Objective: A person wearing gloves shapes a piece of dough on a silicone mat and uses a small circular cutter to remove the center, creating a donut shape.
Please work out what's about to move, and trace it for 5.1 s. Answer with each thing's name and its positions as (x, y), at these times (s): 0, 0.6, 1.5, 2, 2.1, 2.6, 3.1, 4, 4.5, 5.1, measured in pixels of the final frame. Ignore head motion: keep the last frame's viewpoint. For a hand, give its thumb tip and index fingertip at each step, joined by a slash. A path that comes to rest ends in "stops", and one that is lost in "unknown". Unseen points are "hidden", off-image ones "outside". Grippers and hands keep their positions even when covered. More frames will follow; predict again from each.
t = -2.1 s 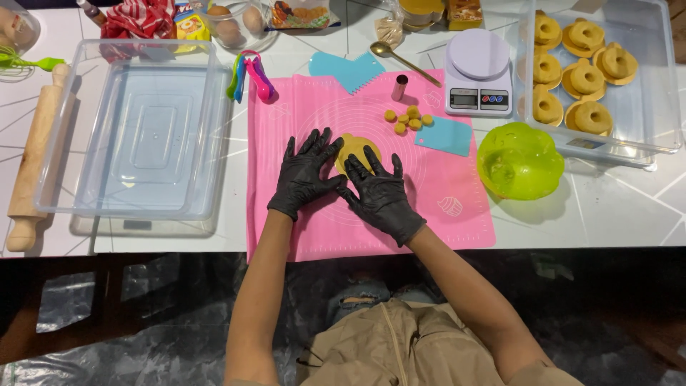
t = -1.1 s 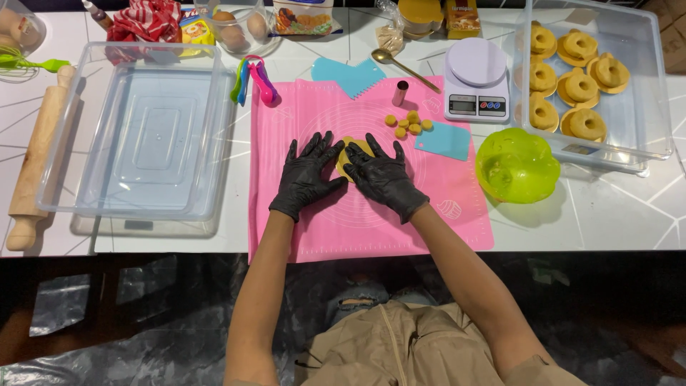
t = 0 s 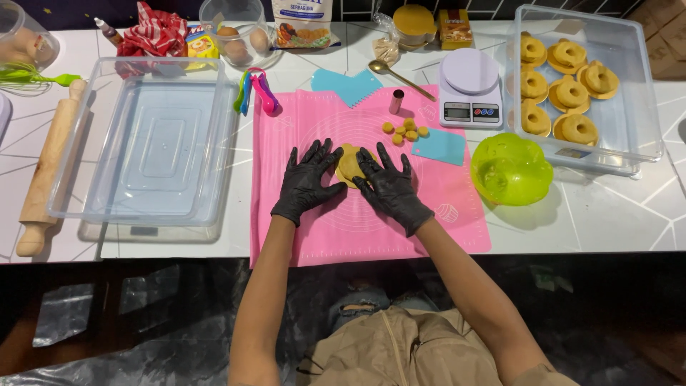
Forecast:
right hand: (358, 181)/(357, 156) (354, 190)/(351, 167) (365, 189)/(360, 167) (352, 193)/(347, 173) (352, 193)/(345, 173) (349, 185)/(341, 166) (353, 181)/(345, 163) (365, 178)/(361, 161) (353, 191)/(349, 171) (375, 109)/(378, 98)

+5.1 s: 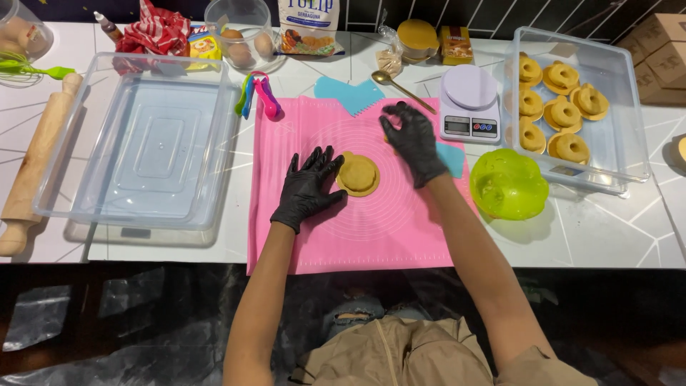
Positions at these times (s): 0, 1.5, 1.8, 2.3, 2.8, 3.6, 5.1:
small metal cylindrical cutter: hidden (364, 171) (364, 170) (364, 176) (362, 174) (360, 162) (406, 137)
left hand: (345, 197)/(344, 158) (346, 197)/(343, 156) (347, 196)/(343, 156) (347, 196)/(343, 156) (347, 196)/(345, 157) (349, 196)/(344, 156) (411, 147)/(415, 144)
right hand: (378, 119)/(381, 109) (366, 174)/(360, 160) (366, 173)/(363, 161) (369, 180)/(370, 171) (364, 178)/(368, 172) (354, 165)/(364, 159) (400, 134)/(411, 133)

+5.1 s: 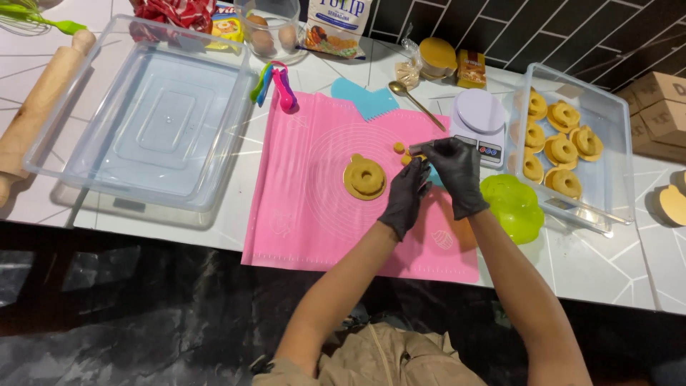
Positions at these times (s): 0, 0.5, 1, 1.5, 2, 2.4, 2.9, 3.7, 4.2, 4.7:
dough round on gold base: (364, 178) (364, 178) (364, 178) (364, 178) (364, 178) (364, 178) (373, 179) (378, 180) (388, 173) (424, 163)
small metal cylindrical cutter: (419, 149) (438, 147) (431, 150) (422, 122) (411, 121) stops
left hand: (420, 160)/(423, 158) (450, 156)/(450, 150) (448, 156)/(448, 152) (381, 153)/(383, 144) (309, 166)/(317, 162) (322, 164)/(332, 168) (326, 162)/(335, 168) (350, 178)/(352, 168) (365, 182)/(357, 165) (391, 178)/(387, 165)
right hand: (412, 146)/(422, 146) (433, 157)/(434, 152) (437, 145)/(439, 147) (412, 122)/(419, 117) (421, 117)/(426, 112) (388, 160)/(385, 159) (383, 169)/(378, 164) (393, 171)/(390, 158) (395, 195)/(391, 189) (430, 183)/(429, 184)

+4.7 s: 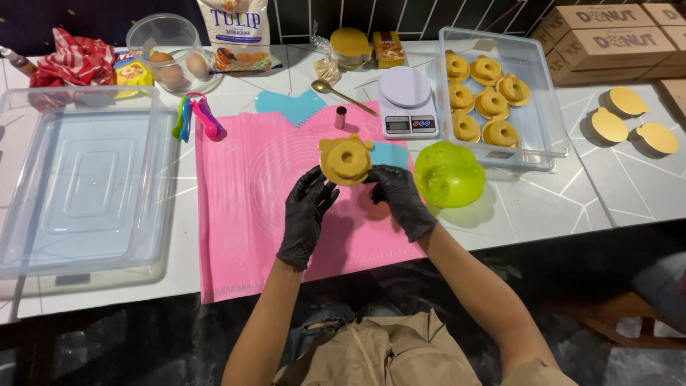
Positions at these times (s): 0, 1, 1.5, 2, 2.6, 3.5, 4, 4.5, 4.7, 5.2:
dough round on gold base: (346, 160) (531, 110) (527, 112) (524, 113) (522, 114) (521, 117) stops
left hand: (324, 181)/(319, 168) (259, 181)/(263, 170) (259, 182)/(262, 170) (258, 183)/(261, 172) stops
right hand: (369, 174)/(369, 174) (524, 116)/(536, 122) (517, 120)/(541, 124) (513, 131)/(544, 130) (515, 133)/(539, 133) (519, 133)/(546, 132) (524, 133)/(547, 131) (515, 151)/(531, 145) (515, 148)/(529, 146) (527, 136)/(535, 136)

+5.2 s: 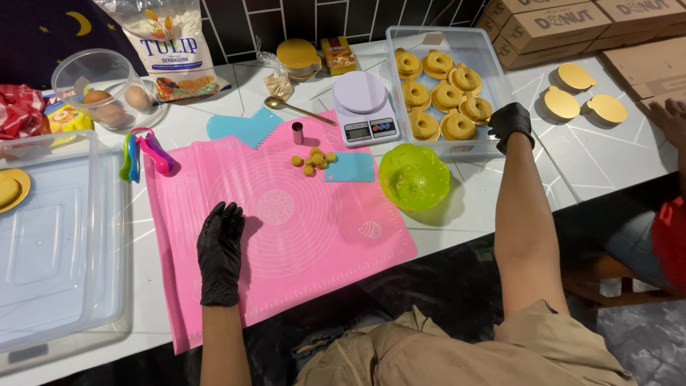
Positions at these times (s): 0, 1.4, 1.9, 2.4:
left hand: (218, 219)/(221, 206) (266, 237)/(250, 216) stops
right hand: (485, 124)/(493, 123) (289, 229)/(287, 203) stops

